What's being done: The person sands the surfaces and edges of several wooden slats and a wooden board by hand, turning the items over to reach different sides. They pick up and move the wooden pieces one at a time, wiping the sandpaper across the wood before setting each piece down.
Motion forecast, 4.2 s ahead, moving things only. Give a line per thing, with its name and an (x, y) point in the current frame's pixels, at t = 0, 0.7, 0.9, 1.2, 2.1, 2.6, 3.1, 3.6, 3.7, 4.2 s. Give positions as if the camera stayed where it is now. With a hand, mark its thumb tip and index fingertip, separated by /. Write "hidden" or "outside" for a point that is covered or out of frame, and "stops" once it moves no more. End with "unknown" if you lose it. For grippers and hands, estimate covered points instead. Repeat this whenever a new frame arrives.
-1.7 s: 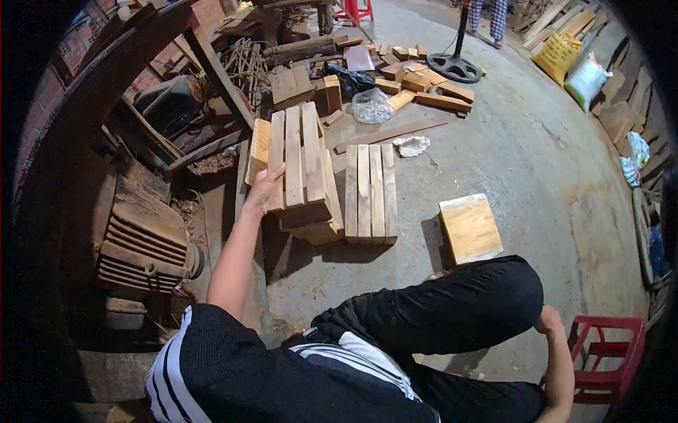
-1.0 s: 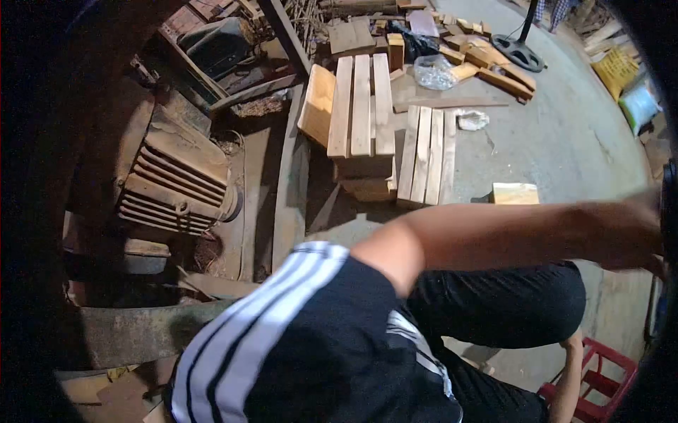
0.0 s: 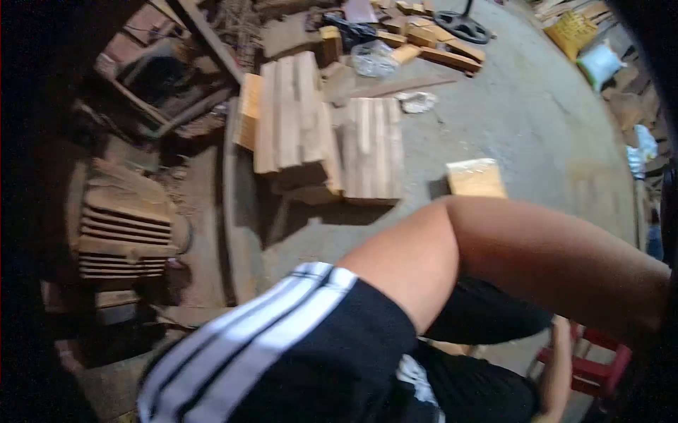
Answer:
dark folded sandpaper: hidden hidden hidden hidden (504, 199) (472, 180) (442, 171) (450, 164) (453, 151) (430, 171)
yellow solid-top wooden stool: (476, 180) (476, 180) (476, 180) (476, 180) (479, 177) (456, 155) (425, 141) (430, 149) stops
slatted wooden stool: (373, 149) (373, 149) (373, 149) (373, 149) (373, 149) (373, 149) (361, 139) (351, 150) (351, 150) (355, 144)

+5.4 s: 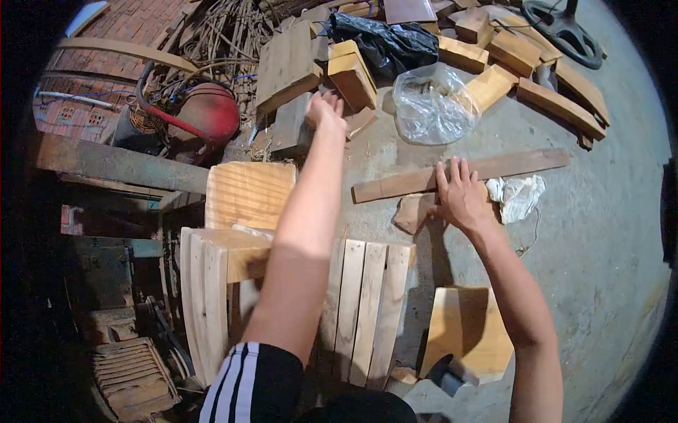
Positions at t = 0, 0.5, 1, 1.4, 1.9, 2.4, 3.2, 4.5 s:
dark folded sandpaper: (450, 374) (450, 374) (450, 374) (450, 374) (452, 374) outside outside outside
wide plank-top wooden stool: (287, 66) (284, 63) (277, 39) (356, 83) (578, 360) outside (527, 404) (527, 413)
left hand: (315, 93)/(320, 91) (290, 67)/(304, 69) (267, 34)/(285, 31) outside (464, 400)/(486, 366) outside/(489, 409) (510, 394)/(520, 376) (538, 380)/(549, 360)
right hand: (436, 208)/(442, 164) (439, 212)/(439, 161) (439, 203)/(439, 162) (512, 264)/(524, 239) (450, 384)/(464, 374) outside outside outside

